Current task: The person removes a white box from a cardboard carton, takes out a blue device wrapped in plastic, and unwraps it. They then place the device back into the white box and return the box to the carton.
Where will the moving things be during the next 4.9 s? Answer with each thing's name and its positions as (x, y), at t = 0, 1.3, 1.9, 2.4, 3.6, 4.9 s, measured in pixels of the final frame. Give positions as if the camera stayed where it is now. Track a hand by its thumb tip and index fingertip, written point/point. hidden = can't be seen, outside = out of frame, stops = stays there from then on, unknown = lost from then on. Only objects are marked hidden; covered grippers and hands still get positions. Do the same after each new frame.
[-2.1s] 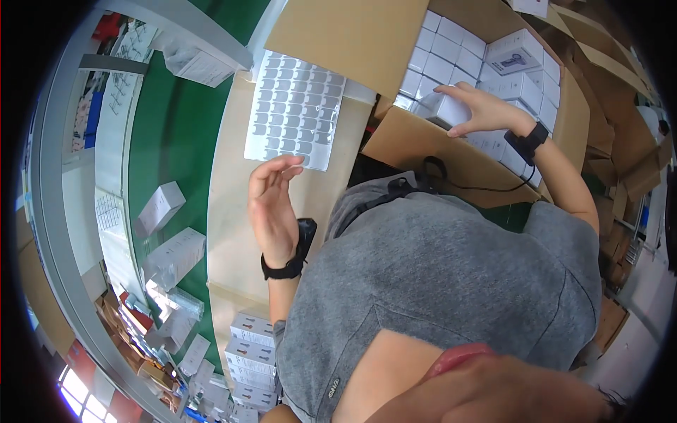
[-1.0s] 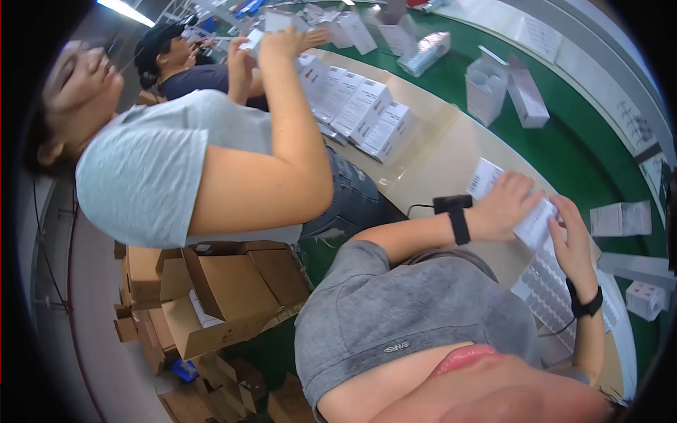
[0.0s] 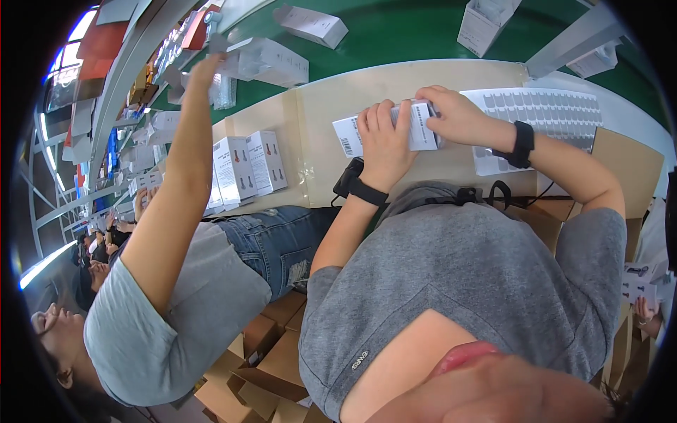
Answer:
white product box: (389, 129) (426, 137) (428, 132) (422, 122) (436, 130) (438, 124)
left hand: (416, 137)/(409, 102) (440, 152)/(432, 114) (425, 146)/(411, 110) (414, 142)/(389, 110) (407, 123)/(406, 117) (438, 145)/(432, 123)
right hand: (435, 121)/(420, 99) (456, 135)/(452, 116) (453, 141)/(441, 120) (434, 78)/(419, 63) (464, 162)/(460, 155) (450, 137)/(445, 123)

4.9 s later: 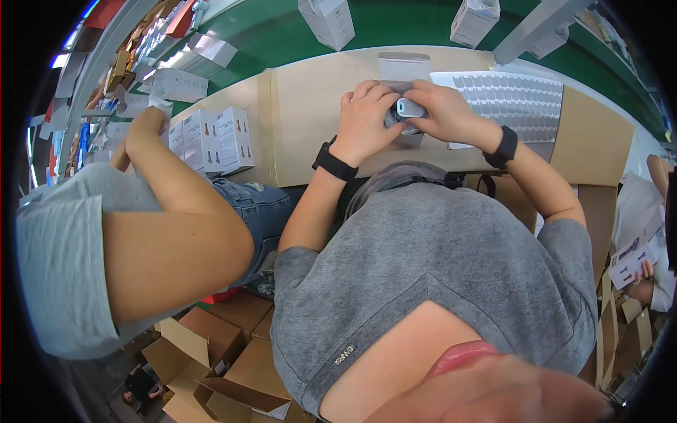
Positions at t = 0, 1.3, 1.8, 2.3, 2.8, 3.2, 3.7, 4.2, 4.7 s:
white product box: (404, 104) (370, 86) outside outside stops
white product box: hidden hidden hidden hidden (517, 289) (532, 260) (516, 167) (422, 89) (360, 95)
blue device in plastic wrap: (408, 109) (366, 82) outside hidden hidden hidden hidden hidden hidden
left hand: (404, 125)/(399, 101) (369, 105)/(346, 70) (338, 50)/(312, 32) (403, 77)/(403, 62) (460, 177)/(462, 180) (460, 143)/(460, 144) (486, 194)/(531, 146) (439, 116)/(467, 75) (382, 112)/(393, 70)
right hand: (417, 117)/(412, 102) (403, 131)/(410, 22) outside (445, 50)/(458, 11) (508, 292)/(530, 287) (529, 270)/(551, 261) (527, 209)/(545, 163) (473, 123)/(470, 78) (410, 103)/(401, 76)

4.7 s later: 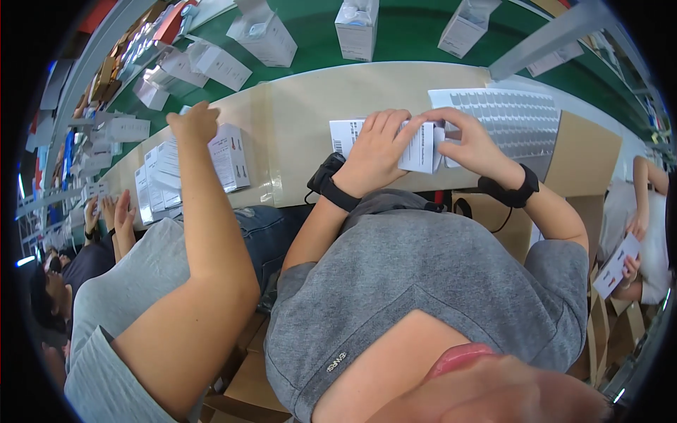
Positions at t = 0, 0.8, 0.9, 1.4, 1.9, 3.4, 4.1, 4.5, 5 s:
white product box: (389, 144) (400, 136) (398, 137) (398, 129) (384, 134) (454, 143) (444, 133) (435, 154) (427, 108)
blue device in plastic wrap: hidden hidden hidden hidden (385, 134) (420, 131) (428, 129) (446, 120) (523, 42)
left hand: (411, 157)/(425, 117) (411, 157)/(405, 111) (409, 157)/(395, 112) (392, 145)/(374, 117) (351, 115)/(350, 129) (394, 158)/(385, 108) (423, 162)/(376, 109) (427, 159)/(403, 118) (423, 117)/(391, 87)
right hand: (443, 146)/(427, 120) (429, 137)/(427, 117) (427, 131)/(422, 112) (409, 82)/(394, 75) (416, 165)/(406, 151) (465, 194)/(470, 166) (432, 145)/(430, 117) (444, 119)/(443, 93) (567, 55)/(556, 45)

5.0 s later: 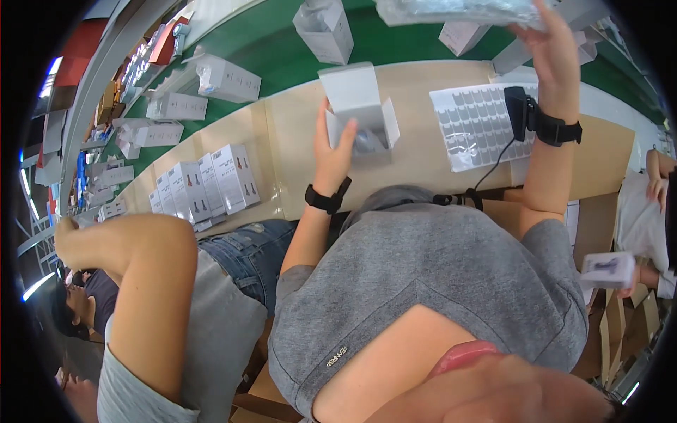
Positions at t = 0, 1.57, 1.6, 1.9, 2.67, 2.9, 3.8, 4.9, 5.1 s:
white product box: (358, 118) (372, 9) stops
white product box: hidden (541, 249) (543, 250) (546, 250) (553, 148) (529, 153) (472, 139) (398, 117) (411, 112)
blue device in plastic wrap: (460, 11) (318, 33) stops
left hand: (366, 123)/(338, 98) (476, 140)/(481, 135) (474, 136)/(479, 131) (496, 145)/(498, 141) (518, 161)/(560, 113) (497, 157)/(553, 127) (461, 166)/(486, 115) (397, 163)/(368, 141) (424, 146)/(391, 130)
right hand: (526, 10)/(513, 1) (535, 259)/(551, 248) (536, 258)/(554, 247) (545, 249)/(565, 232) (571, 158)/(574, 135) (542, 161)/(547, 150) (501, 164)/(507, 130) (428, 89)/(423, 96) (432, 78)/(421, 80)

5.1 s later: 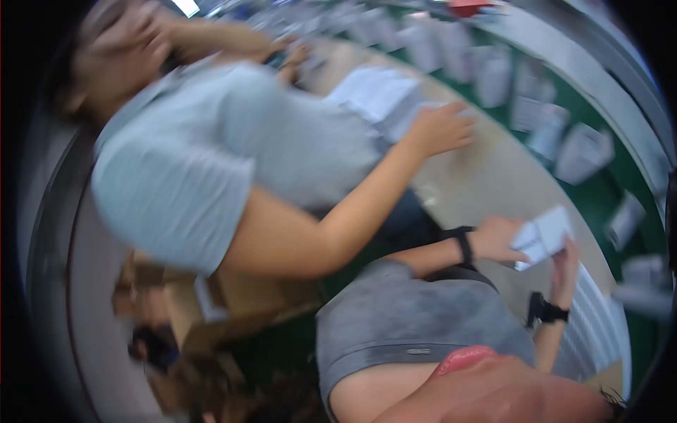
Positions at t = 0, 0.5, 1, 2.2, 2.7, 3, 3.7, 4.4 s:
white product box: (541, 238) (526, 248) (532, 242) (540, 262) (548, 265) (559, 289) (579, 327) (584, 347)
blue device in plastic wrap: hidden (533, 251) (533, 251) hidden (545, 268) (572, 289) (578, 320) (580, 336)
left hand: (525, 259)/(523, 232) (519, 234)/(511, 237) (532, 270)/(540, 266) (538, 252)/(538, 248) (542, 258)/(542, 253) (562, 276)/(566, 263) (578, 338)/(599, 304) (559, 335)/(572, 317)
right hand: (570, 237)/(564, 231) (526, 278)/(526, 267) (533, 283)/(539, 280) (549, 275)/(546, 255) (554, 278)/(551, 258) (575, 311)/(580, 291) (570, 343)/(589, 317) (566, 362)/(587, 348)

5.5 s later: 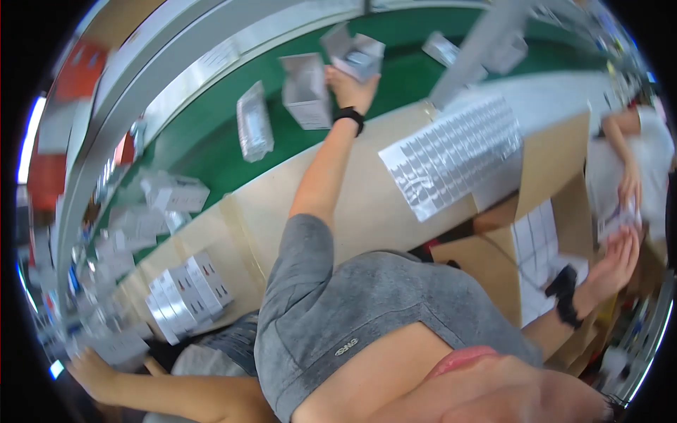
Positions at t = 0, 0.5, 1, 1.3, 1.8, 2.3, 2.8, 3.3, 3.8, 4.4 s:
white product box: (354, 56) (343, 84) stops
white product box: hidden (535, 300) (523, 291) (542, 265) (442, 187) (330, 203) (320, 171) (345, 191) (382, 178) (370, 186)
blue device in plastic wrap: (360, 61) hidden hidden hidden hidden (344, 79) (344, 79) hidden hidden hidden
empty white product box: (307, 93) (307, 93) (307, 93) (307, 93) (307, 93) (306, 106) (286, 119) stops
left hand: (375, 78)/(327, 65) (422, 186)/(425, 179) (438, 194)/(439, 197) (467, 206)/(469, 198) (437, 224)/(436, 166) (349, 217)/(305, 203) (336, 186)/(294, 170) (369, 196)/(349, 167) (387, 203)/(363, 176) (355, 188)/(345, 199)
right hand: (630, 243)/(633, 227) (487, 269)/(488, 257) (523, 308)/(538, 286) (542, 281)/(557, 257) (476, 187)/(465, 150) (326, 124)/(320, 118) (313, 124)/(307, 110) (380, 187)/(368, 163) (399, 152)/(388, 142) (391, 205)/(386, 197)

